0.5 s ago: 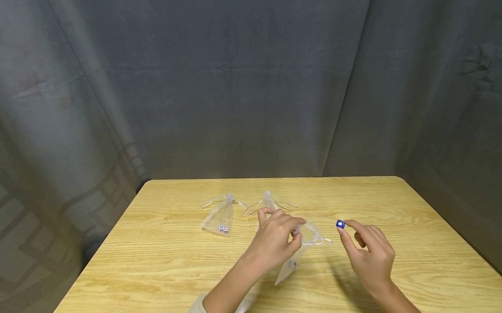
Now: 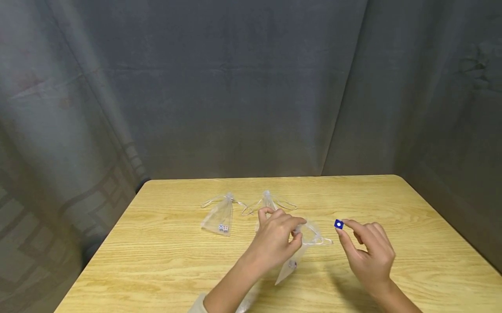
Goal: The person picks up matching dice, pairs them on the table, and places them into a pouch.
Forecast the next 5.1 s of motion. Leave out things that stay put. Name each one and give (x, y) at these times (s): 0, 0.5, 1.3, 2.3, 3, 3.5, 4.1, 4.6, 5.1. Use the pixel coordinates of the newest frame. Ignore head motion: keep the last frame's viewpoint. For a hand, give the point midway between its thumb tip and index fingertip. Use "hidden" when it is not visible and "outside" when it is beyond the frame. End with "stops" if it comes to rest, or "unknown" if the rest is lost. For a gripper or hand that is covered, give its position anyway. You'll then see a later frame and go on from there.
blue die: (339, 224) (318, 227) hidden hidden hidden hidden hidden hidden hidden
sheer white drawstring pouch: (299, 248) (300, 250) (301, 246) (300, 243) (302, 235) (304, 235) (314, 229) (316, 228) (316, 225)
left hand: (306, 232) (309, 232) (308, 230) (305, 226) (298, 217) (297, 216) (289, 210) (285, 206) (282, 203)
right hand: (347, 230) (331, 231) (339, 229) (339, 235) (348, 228) (353, 224) (369, 216) (380, 213) (389, 212)

